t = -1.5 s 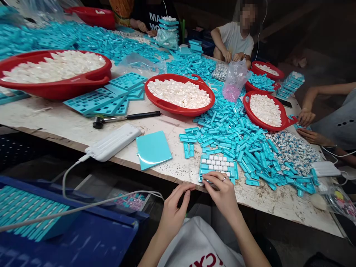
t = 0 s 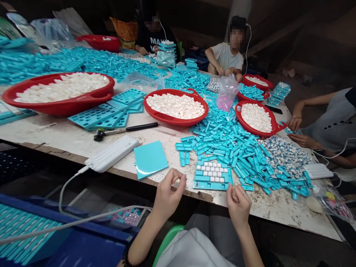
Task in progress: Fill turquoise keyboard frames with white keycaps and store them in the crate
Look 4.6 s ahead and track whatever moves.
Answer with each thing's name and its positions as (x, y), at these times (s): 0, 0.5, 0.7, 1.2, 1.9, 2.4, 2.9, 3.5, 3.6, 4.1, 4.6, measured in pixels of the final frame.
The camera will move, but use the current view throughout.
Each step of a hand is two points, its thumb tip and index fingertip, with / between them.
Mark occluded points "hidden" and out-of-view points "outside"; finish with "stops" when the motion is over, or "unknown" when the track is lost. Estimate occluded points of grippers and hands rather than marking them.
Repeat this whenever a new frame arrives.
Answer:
turquoise keyboard frame with white keycaps: (211, 177) (211, 177) (211, 177) (211, 177) (211, 177) (211, 177) (211, 177) (211, 177) (211, 177) (213, 187) (213, 187)
white keycap: hidden hidden hidden hidden hidden (197, 204) (204, 169) (210, 178) (205, 169) (206, 180) (202, 200)
left hand: (184, 175)/(175, 186) (227, 135)/(229, 134) (217, 122)/(219, 119) (187, 113)/(188, 111) (200, 144)/(202, 142) (195, 210)/(200, 205) (188, 205)/(194, 201) (195, 205)/(200, 207) (195, 206)/(201, 208) (198, 204)/(203, 204) (197, 197)/(203, 206)
right hand: (229, 186)/(234, 205) (234, 191)/(241, 212) (232, 191)/(239, 212) (230, 191)/(233, 211) (229, 192)/(233, 212) (197, 210)/(193, 203) (205, 172)/(203, 168) (208, 176)/(205, 174) (206, 170)/(203, 168) (207, 183)/(203, 179) (206, 202)/(203, 198)

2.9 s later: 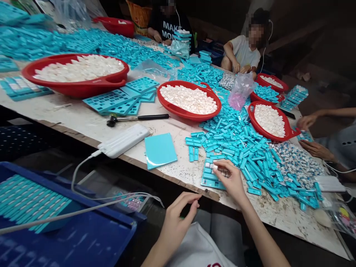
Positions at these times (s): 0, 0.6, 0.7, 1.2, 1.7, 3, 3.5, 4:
turquoise keyboard frame with white keycaps: (218, 175) (218, 175) (218, 175) (221, 187) (221, 187) stops
white keycap: (214, 168) (219, 177) (215, 167) (216, 179) (211, 199) (209, 199) (210, 198) (212, 196)
left hand: (197, 202)/(202, 199) (202, 202)/(206, 205) (203, 203)/(207, 206) (206, 202)/(209, 202) (206, 195)/(209, 204) (214, 196)/(209, 209) (214, 197)/(206, 211) (213, 197)/(213, 209)
right hand: (216, 171)/(214, 167) (218, 176)/(215, 173) (216, 169)/(213, 167) (217, 182)/(213, 178) (215, 201)/(212, 197) (211, 200)/(207, 198) (213, 200)/(209, 198) (216, 199)/(213, 196)

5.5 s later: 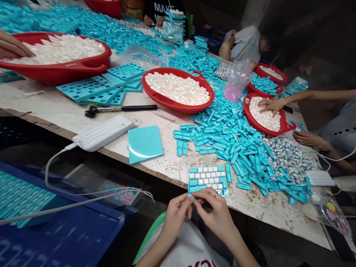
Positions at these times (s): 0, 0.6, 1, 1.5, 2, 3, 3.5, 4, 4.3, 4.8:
turquoise keyboard frame with white keycaps: (207, 181) (206, 185) (201, 185) (201, 184) (201, 185) (201, 185) (201, 185) (200, 178) stops
small turquoise keycap: hidden hidden hidden hidden hidden hidden hidden hidden (248, 173) (202, 203)
left hand: (196, 195)/(192, 210) (197, 198)/(195, 211) (191, 195)/(189, 209) (192, 186)/(189, 207) (193, 188)/(192, 209) (191, 190)/(192, 206) (183, 183)/(194, 200) (190, 189)/(192, 203) (193, 196)/(198, 204) (200, 205)/(203, 195)
right hand: (198, 202)/(191, 197) (269, 154)/(265, 151) (273, 146)/(272, 144) (274, 147)/(273, 145) (272, 148)/(272, 145) (203, 202)/(194, 198) (203, 202)/(195, 197) (242, 170)/(242, 164) (244, 169)/(243, 167) (208, 207)/(202, 205)

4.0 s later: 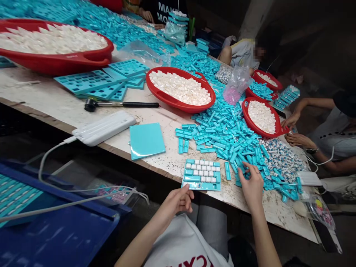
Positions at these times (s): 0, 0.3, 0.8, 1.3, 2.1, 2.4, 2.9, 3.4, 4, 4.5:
turquoise keyboard frame with white keycaps: (202, 175) (202, 173) (202, 173) (203, 171) (203, 172) (204, 172) (203, 175) (202, 176) (202, 170) (202, 166)
small turquoise keycap: hidden (246, 172) (205, 198) (203, 181) hidden hidden hidden hidden hidden hidden
left hand: (192, 185)/(193, 200) (195, 192)/(199, 200) (203, 199)/(205, 191) (195, 186)/(201, 184) (191, 187)/(200, 184) (190, 190)/(200, 184) (190, 193)/(201, 186) (187, 193)/(201, 189) (191, 180)/(200, 167) (190, 175)/(201, 165)
right hand: (241, 168)/(241, 164) (243, 168)/(241, 167) (210, 202)/(205, 199) (208, 187)/(203, 183) (207, 192)/(202, 181) (207, 193)/(204, 181) (207, 194)/(203, 185) (206, 192)/(203, 187) (208, 171)/(204, 167) (207, 170)/(204, 165)

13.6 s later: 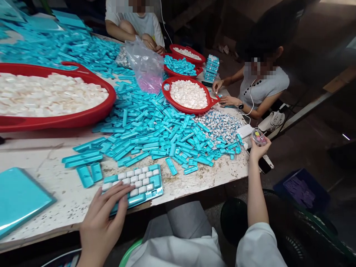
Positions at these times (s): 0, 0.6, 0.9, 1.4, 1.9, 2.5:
right hand: (252, 137)/(263, 137) (252, 138)/(275, 138) (256, 138)/(275, 141) (257, 137)/(275, 142) (244, 138)/(249, 135) (211, 150)/(214, 147)

